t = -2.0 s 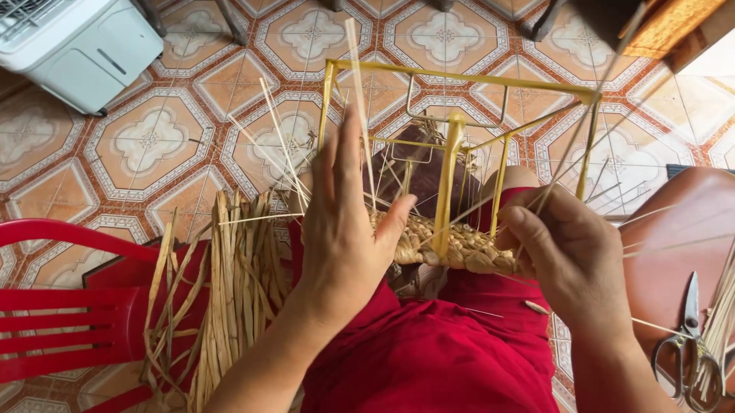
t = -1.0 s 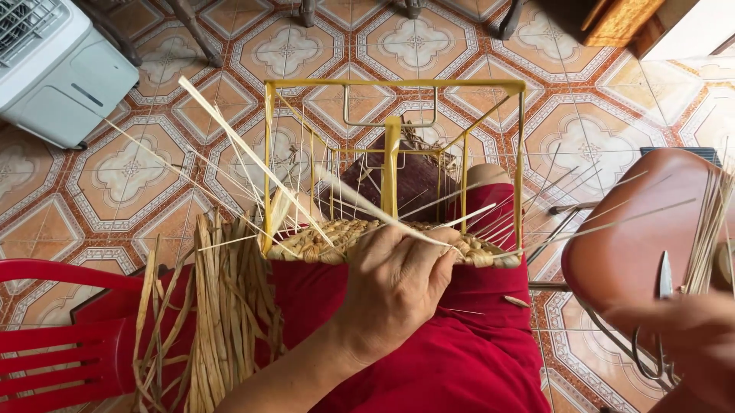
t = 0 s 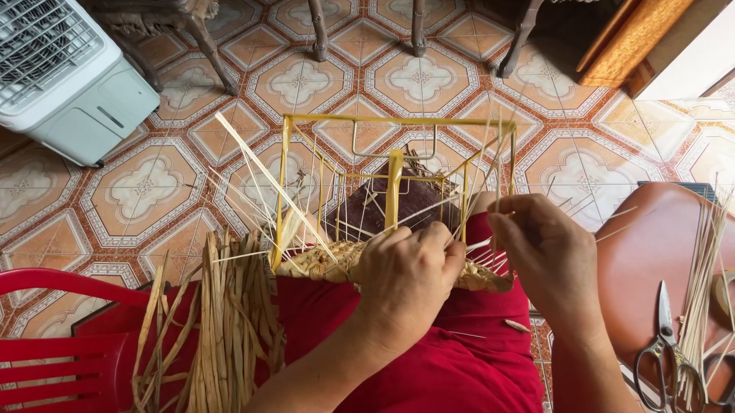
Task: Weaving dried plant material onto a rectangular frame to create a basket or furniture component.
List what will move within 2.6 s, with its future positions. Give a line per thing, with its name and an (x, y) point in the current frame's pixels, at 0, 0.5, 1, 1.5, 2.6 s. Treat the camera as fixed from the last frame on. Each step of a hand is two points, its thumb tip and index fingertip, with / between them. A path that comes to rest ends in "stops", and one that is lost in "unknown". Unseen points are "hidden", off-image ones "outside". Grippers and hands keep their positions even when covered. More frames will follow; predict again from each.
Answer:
yellow wire basket frame with woven base: (393, 204) (396, 196) (399, 198) (377, 152) (416, 176)
bunch of thin pale sticks: (498, 172) (574, 182) (522, 181) hidden hidden
left hand: (459, 243)/(442, 254) (456, 258)/(444, 258) (468, 253)/(457, 246) (463, 178)/(452, 187) (270, 221)/(286, 220)
right hand: (496, 218)/(498, 211) (566, 229)/(553, 252) (513, 198)/(508, 206) (626, 227)/(597, 222) (543, 216)/(543, 220)

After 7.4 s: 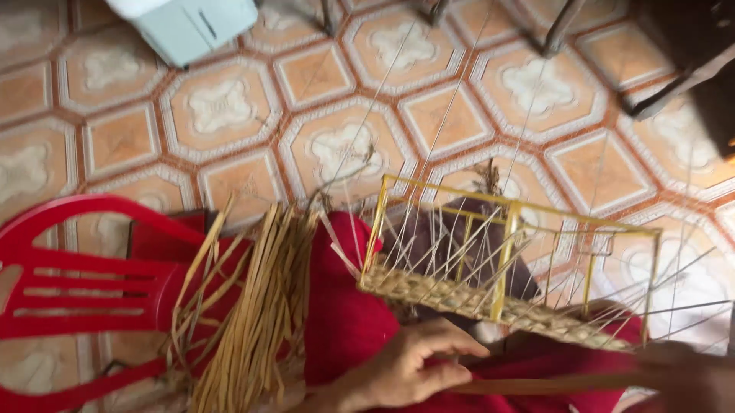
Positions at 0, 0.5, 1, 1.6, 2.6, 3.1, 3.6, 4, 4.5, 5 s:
yellow wire basket frame with woven base: (508, 262) (476, 260) (466, 259) (476, 258) (478, 253) (482, 254) (481, 259) stops
long flat dried plant strand: (551, 383) (438, 382) (450, 352) (460, 338) (391, 360) (417, 351) (380, 319) (402, 353) (404, 350) (440, 370)
left hand: (468, 371)/(478, 351) (333, 288)/(340, 280) (328, 270)/(346, 264) (329, 269)/(326, 267) (324, 283)/(326, 277) (373, 300)/(369, 279) (351, 290)/(347, 281) (354, 275)/(356, 268) (358, 284)/(365, 277) (361, 278)/(365, 273)

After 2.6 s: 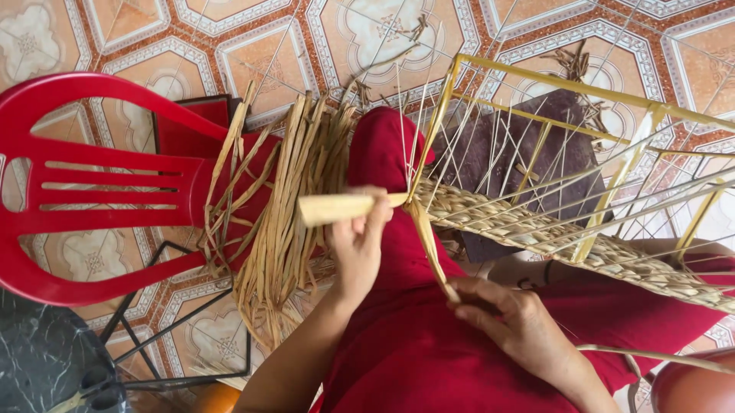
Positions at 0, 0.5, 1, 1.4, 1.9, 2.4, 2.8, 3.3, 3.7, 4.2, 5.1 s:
long flat dried plant strand: (454, 296) (485, 290) (445, 251) (472, 292) (474, 289) (519, 316) (575, 196) (574, 187) (574, 272) (555, 282) (482, 282)
left hand: (382, 205)/(383, 199) (437, 229)/(438, 205) (414, 216)/(410, 206) (418, 199)/(421, 191) (426, 211)/(437, 203) (430, 203)/(434, 198) (432, 213)/(431, 207) (443, 210)/(436, 206) (433, 215)/(440, 177) (454, 205)/(452, 198) (441, 206)/(448, 205)
right hand: (459, 314)/(452, 287) (498, 250)/(506, 237) (453, 256)/(441, 215) (475, 238)/(477, 184) (500, 255)/(494, 233) (556, 346)/(526, 317) (510, 257)/(494, 213) (493, 251)/(497, 180) (628, 291)/(590, 282) (563, 318)/(513, 293) (493, 262)/(475, 235)

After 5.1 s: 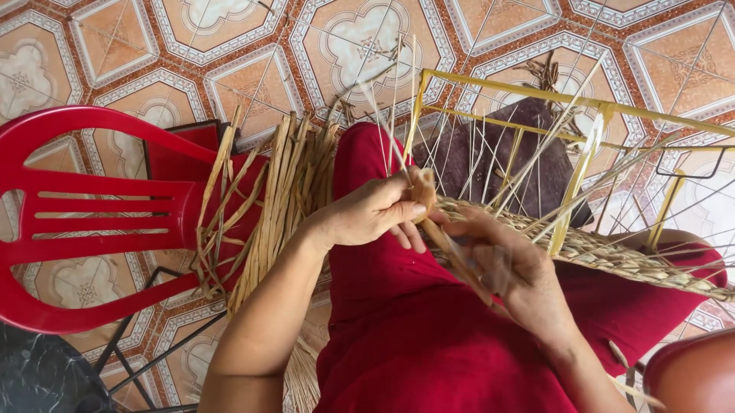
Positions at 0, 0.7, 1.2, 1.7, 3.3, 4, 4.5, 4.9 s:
yellow wire basket frame with woven base: (565, 181) (566, 176) (566, 177) (543, 183) (570, 172) (576, 176) (575, 182) (576, 184)
long flat dried plant strand: (465, 273) (480, 285) (477, 276) (488, 296) (517, 312) (484, 279) (471, 282) (569, 217)
long flat dried plant strand: hidden hidden hidden hidden (473, 218) (606, 299) (564, 286) (499, 248)
left hand: (421, 202)/(429, 201) (452, 248)/(455, 219) (465, 194)/(464, 193) (275, 188)/(266, 186) (458, 207)/(457, 196) (447, 232)/(443, 230) (459, 206)/(454, 194) (461, 216)/(453, 203)
right hand: (474, 253)/(454, 227) (481, 229)/(486, 228) (475, 241)/(488, 238) (502, 259)/(502, 242) unknown

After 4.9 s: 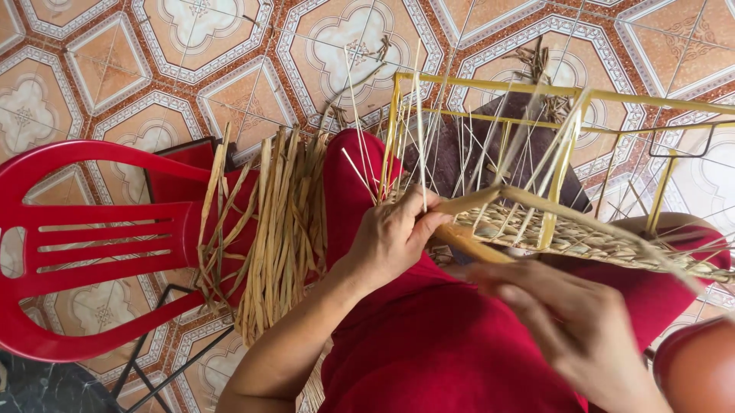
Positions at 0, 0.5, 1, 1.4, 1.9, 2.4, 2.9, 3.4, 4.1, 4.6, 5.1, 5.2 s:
long flat dried plant strand: (551, 209) (544, 166) (591, 266) (594, 259) (588, 205) (531, 96) (593, 268) (570, 279) (485, 245) (543, 316) (512, 308) (518, 314)
long flat dried plant strand: (477, 248) (513, 298) (521, 307) (523, 304) (473, 266) (472, 264) (510, 301) (500, 314) (588, 226) (572, 302) (587, 209) (598, 225)
left hand: (445, 215)/(435, 202) (434, 201)/(435, 200) (462, 215)/(460, 214) (450, 233)/(444, 208) (443, 206)/(444, 201) (438, 198)/(442, 196) (459, 217)/(463, 216) (448, 205)/(452, 208) (460, 220)/(454, 206) (452, 211)/(456, 212) (463, 220)/(461, 220) (463, 217)/(462, 218)
right hand: (505, 285)/(492, 259) (492, 258)/(472, 225) (584, 268)/(565, 255) (594, 258)/(577, 249) (493, 263)/(488, 231) (481, 247)/(471, 219) (542, 260)/(541, 227) (539, 282)/(509, 273) (512, 265)/(507, 245) (545, 284)/(496, 265) (654, 313)/(629, 208) (637, 326)/(602, 251)

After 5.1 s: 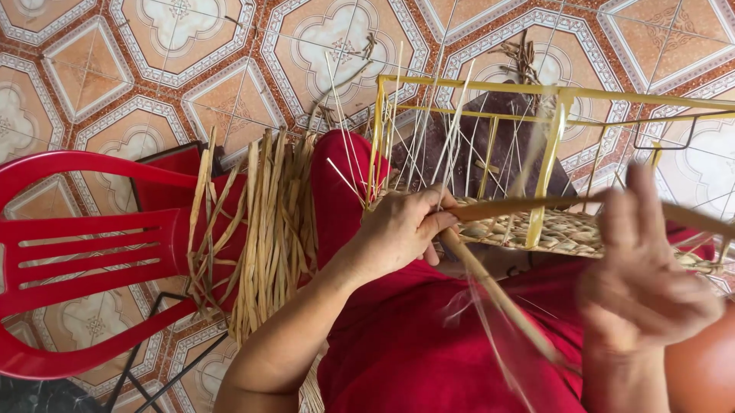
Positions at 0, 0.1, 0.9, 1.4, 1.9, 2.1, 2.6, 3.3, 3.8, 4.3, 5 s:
yellow wire basket frame with woven base: (544, 172) (544, 172) (542, 166) (549, 169) (550, 172) (546, 164) (549, 166) (547, 165) (540, 163) (536, 158) (538, 157)
long flat dried plant strand: (505, 304) (511, 309) (512, 299) (499, 293) (493, 233) (517, 237) (593, 251) (536, 308) (633, 226) (632, 260) (626, 291)
long flat dried plant strand: (574, 202) (586, 217) (602, 277) (600, 288) (648, 284) (651, 283) (658, 321) (582, 358) (543, 305) (543, 299) (531, 315)
left hand: (453, 218)/(452, 218) (453, 215)/(452, 216) (461, 249)/(456, 224) (464, 206)/(456, 201) (467, 223)/(466, 213) (456, 216)/(464, 207) (469, 219)/(469, 205) (469, 209)/(471, 207) (480, 218)/(478, 219) (472, 220)/(472, 203) (479, 201)/(473, 195)
right hand: (644, 302)/(616, 199) (628, 316)/(591, 243) (555, 245)/(543, 234) (516, 327)/(509, 277) (518, 228)/(524, 230) (491, 229)/(499, 231) (512, 274)/(501, 243) (506, 275)/(495, 220) outside/(722, 193) (664, 254)/(621, 217) (569, 321)/(542, 301)

